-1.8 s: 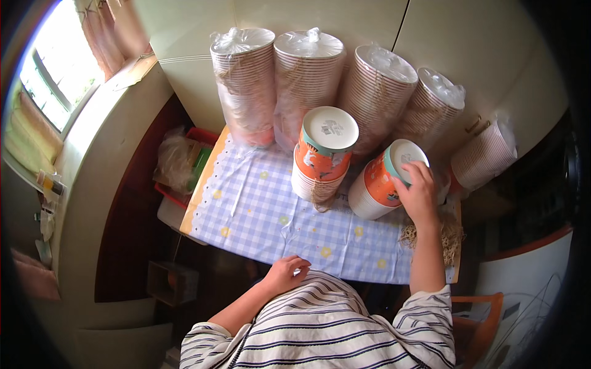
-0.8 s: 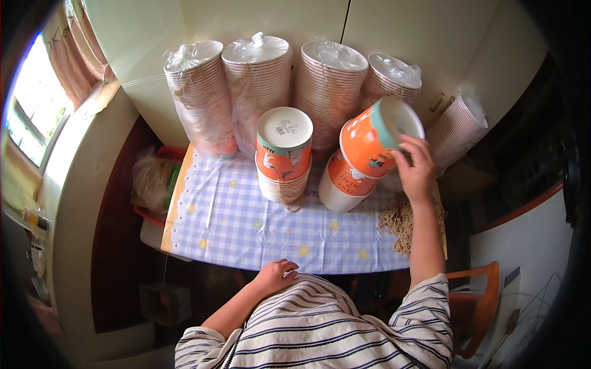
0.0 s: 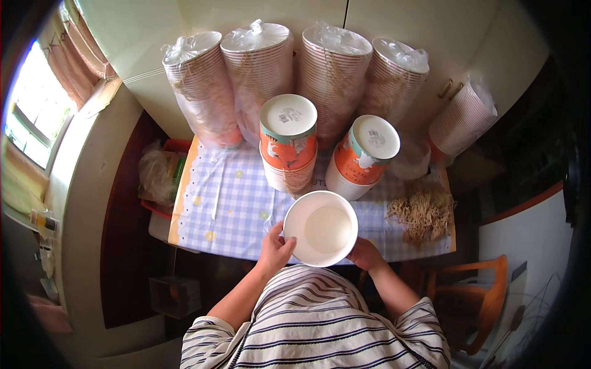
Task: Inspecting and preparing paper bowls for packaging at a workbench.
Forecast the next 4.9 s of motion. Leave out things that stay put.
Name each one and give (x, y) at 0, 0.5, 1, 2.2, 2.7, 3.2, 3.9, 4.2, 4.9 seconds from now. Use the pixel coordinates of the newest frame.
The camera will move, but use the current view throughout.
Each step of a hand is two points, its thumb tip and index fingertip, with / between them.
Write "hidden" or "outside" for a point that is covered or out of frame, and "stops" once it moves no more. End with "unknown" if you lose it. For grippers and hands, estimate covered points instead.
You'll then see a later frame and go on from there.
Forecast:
piece of tan twine: hidden hidden hidden (437, 189) (322, 238) (319, 245) (320, 250) (318, 244) (302, 208)
left hand: (294, 237)/(287, 220) (293, 247)/(278, 224) (289, 249)/(272, 225) (289, 235)/(290, 223) (313, 239)/(319, 240) (315, 244)/(316, 247) (315, 253)/(315, 253) (314, 246)/(313, 246) (293, 216)/(294, 208)
right hand: (354, 234)/(345, 233) (377, 226)/(378, 226) (388, 214)/(387, 214) (479, 158)/(476, 154) (332, 239)/(331, 234) (326, 247)/(326, 241) (325, 253)/(326, 251) (323, 246)/(323, 242) (306, 213)/(308, 212)

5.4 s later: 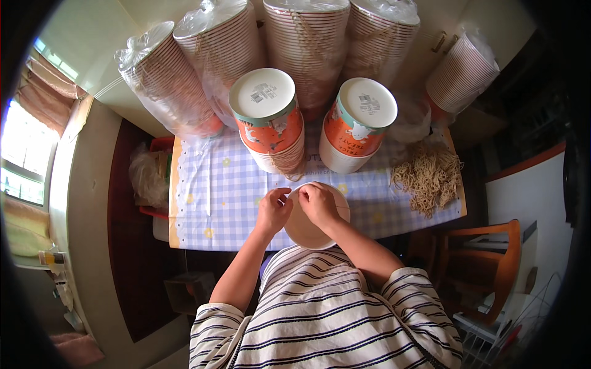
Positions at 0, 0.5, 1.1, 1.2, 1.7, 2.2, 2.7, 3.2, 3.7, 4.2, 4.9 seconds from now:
orange and teal paper bucket: (316, 217) (317, 218) (323, 218) (323, 219) (329, 214) (323, 192) (323, 191) (322, 190) (323, 190) (319, 189) (306, 186)
piece of tan twine: (297, 191) (298, 194) (295, 202) (300, 206) (298, 240) (305, 229) stops
left hand: (289, 200)/(288, 191) (286, 196)/(291, 190) (288, 203)/(289, 206) (283, 206)/(286, 209) (279, 224)/(283, 226) (296, 232)/(299, 234) (297, 234)/(299, 235) (304, 237)/(306, 236) (298, 237)/(299, 221) (299, 231)/(301, 223) (302, 230)/(302, 233)
right hand: (301, 194)/(303, 194) (300, 195)/(302, 195) (300, 202)/(303, 199) (309, 207)/(312, 199) (304, 251)/(301, 247) (304, 245)/(301, 241) (308, 242)/(311, 240) (306, 234)/(308, 231) (306, 236)/(308, 235) (307, 235)/(308, 232) (306, 224)/(303, 224)

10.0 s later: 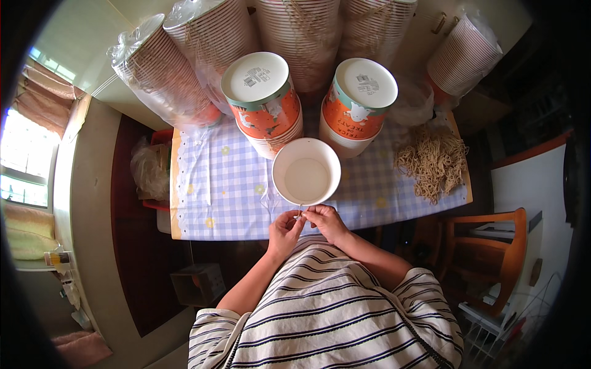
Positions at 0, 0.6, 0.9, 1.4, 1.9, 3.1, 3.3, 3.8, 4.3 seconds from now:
orange and teal paper bucket: (307, 172) (307, 172) (307, 172) (307, 172) (307, 172) (306, 170) (308, 167) (317, 195) (317, 210)
piece of tan twine: (300, 212) (301, 212) (301, 212) (303, 212) (303, 213) (304, 215) (308, 210) (319, 203) (311, 215)
left hand: (302, 217)/(301, 212) (296, 218)/(296, 217) (296, 217)/(298, 216) (297, 217)/(298, 219) (297, 220)/(300, 220) (307, 237)/(307, 235) (299, 226)/(300, 214) (311, 216)/(310, 211) (302, 226)/(292, 204)
right hand: (305, 214)/(301, 215) (307, 210)/(304, 212) (306, 211)/(303, 212) (307, 209)/(305, 212) (309, 209)/(306, 210) (306, 205)/(304, 207) (311, 204)/(308, 206) (331, 207)/(330, 204) (325, 215)/(327, 215)

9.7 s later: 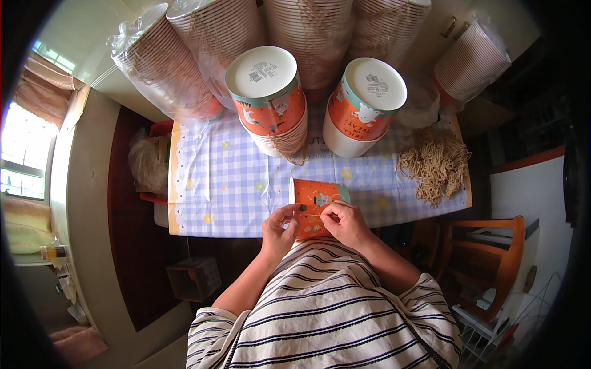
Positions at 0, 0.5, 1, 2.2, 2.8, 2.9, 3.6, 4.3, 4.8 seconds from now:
orange and teal paper bucket: (317, 206) (317, 206) (317, 203) (307, 177) stops
piece of tan twine: (310, 216) (310, 219) (314, 208) (350, 179) (352, 180) (354, 177) (358, 171) (332, 230) (320, 234)
left hand: (296, 218)/(298, 207) (298, 217)/(298, 207) (299, 228)/(287, 195) (331, 205)/(333, 196) (340, 230)/(342, 214) (340, 232)/(342, 218) (315, 237)/(316, 240) (325, 235)/(326, 243) (312, 229)/(318, 237)
right hand: (325, 216)/(327, 216) (324, 220)/(326, 219) (327, 208)/(329, 209) (361, 195)/(355, 200) (362, 191)/(356, 195) (364, 188)/(359, 192) (376, 181)/(371, 185) (328, 245)/(319, 220) (325, 235)/(324, 231)

